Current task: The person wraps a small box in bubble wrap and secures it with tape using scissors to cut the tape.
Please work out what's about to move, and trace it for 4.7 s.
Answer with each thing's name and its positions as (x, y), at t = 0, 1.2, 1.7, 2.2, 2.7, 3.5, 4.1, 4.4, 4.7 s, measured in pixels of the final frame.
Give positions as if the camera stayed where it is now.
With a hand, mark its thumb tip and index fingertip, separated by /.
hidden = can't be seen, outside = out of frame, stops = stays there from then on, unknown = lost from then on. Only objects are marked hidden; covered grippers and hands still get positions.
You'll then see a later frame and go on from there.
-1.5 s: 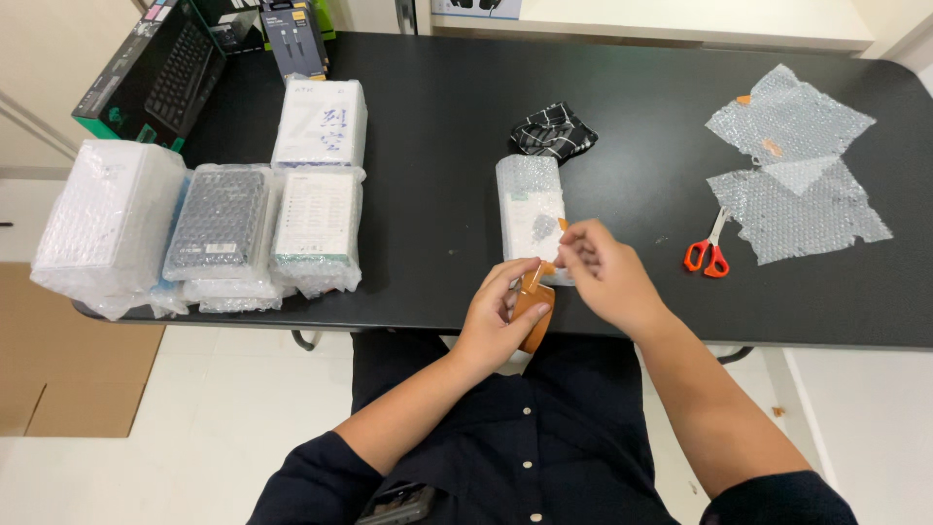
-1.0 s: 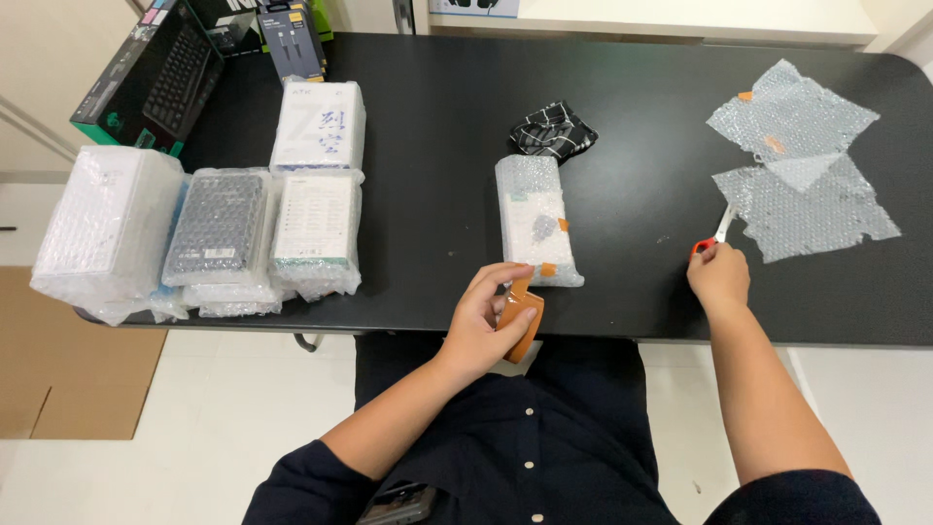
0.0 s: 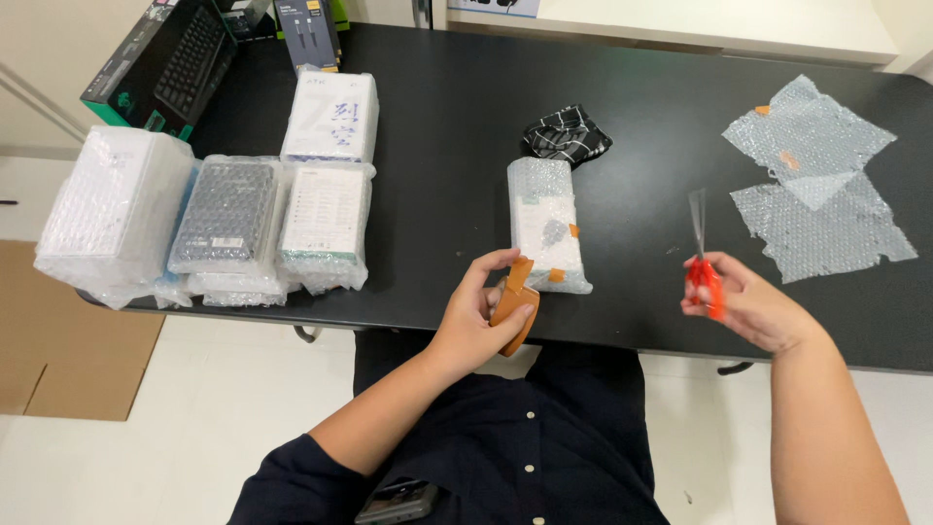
brown tape roll: (515, 316) (530, 323) (531, 324) (499, 294) (426, 261) stops
red-handled scissors: (703, 265) (618, 310) (621, 310) (654, 274) (660, 272) (683, 269) stops
small bubble-wrapped white box: (547, 226) (547, 226) (547, 226) (547, 226) (547, 226) (551, 219) (576, 212) (581, 231) (591, 243)
small piece of brown tape: hidden (539, 275) (541, 274) (506, 227) (487, 231) (491, 178) (494, 172) (497, 186) (505, 188)
left hand: (530, 308)/(518, 254) (543, 320)/(537, 263) (544, 322)/(540, 262) (515, 296)/(513, 237) (456, 271)/(489, 228) (526, 206)/(495, 177) (539, 215)/(502, 171) (543, 235)/(523, 207) (550, 245)/(535, 216)
right hand: (697, 292)/(685, 271) (611, 341)/(606, 305) (614, 337)/(608, 308) (639, 296)/(640, 280) (644, 289)/(663, 285) (564, 213)/(581, 210) (576, 223)/(597, 206) (583, 240)/(606, 218) (588, 242)/(615, 195)

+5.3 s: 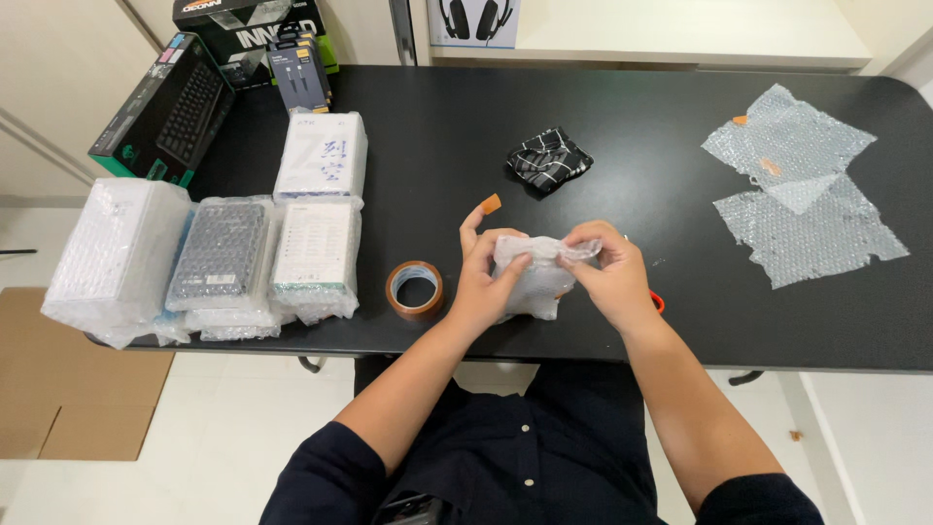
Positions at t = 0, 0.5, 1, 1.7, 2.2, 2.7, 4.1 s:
small piece of brown tape: (490, 204) (500, 209) (500, 210) (496, 202) (522, 220) (526, 218) (537, 269)
left hand: (529, 254)/(519, 240) (518, 259)/(519, 254) (521, 266)/(522, 256) stops
right hand: (555, 258)/(567, 243) (551, 281)/(552, 272) (560, 266)/(552, 254) (556, 261)/(544, 254) (545, 224)/(545, 209) (532, 224)/(533, 219) (537, 273)/(543, 273)

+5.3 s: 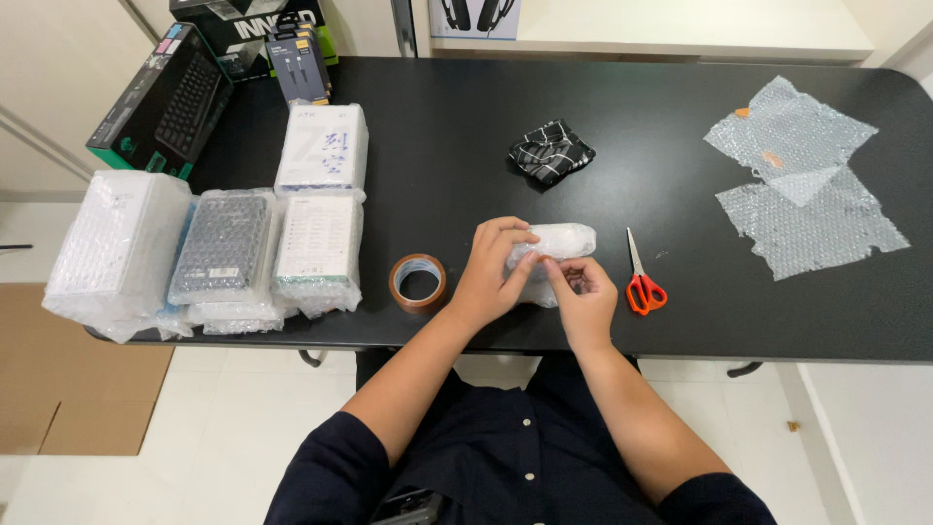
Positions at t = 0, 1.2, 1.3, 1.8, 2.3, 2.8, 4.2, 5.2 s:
small bubble-wrapped white box: (548, 261) (530, 256) (531, 255) (534, 264) (535, 268) (533, 268) (529, 221) (520, 215)
small piece of brown tape: (542, 258) (527, 198) (531, 197) (535, 225) (535, 233) (530, 234) (544, 177) hidden
left hand: (534, 253)/(536, 243) (515, 230)/(481, 185) (519, 228)/(494, 178) (523, 240)/(536, 215) (536, 242)/(541, 226) (534, 241)/(536, 222) (522, 242)/(499, 221) (490, 240)/(482, 227)
right hand: (544, 262)/(555, 268) (542, 277)/(561, 236) (542, 279)/(560, 237) (542, 277)/(562, 239) (541, 277)/(562, 240) (540, 277)/(563, 239) (531, 260)/(551, 227) (551, 236)/(557, 217)

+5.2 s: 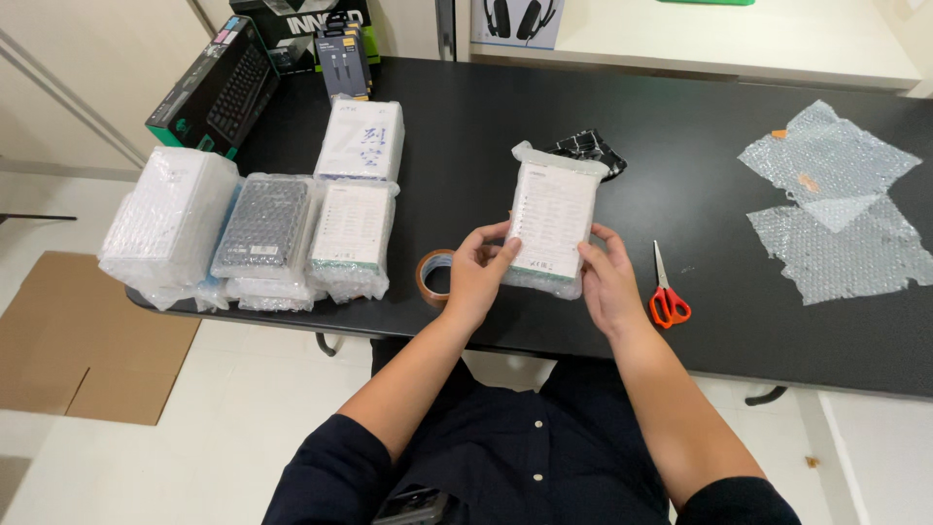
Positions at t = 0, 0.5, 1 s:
small bubble-wrapped white box: (553, 220) (447, 136) (353, 89)
left hand: (521, 242)/(513, 229) (413, 205)/(395, 174) (319, 118)/(311, 106)
right hand: (581, 243)/(588, 225) (484, 150)/(484, 143) (379, 92)/(388, 92)

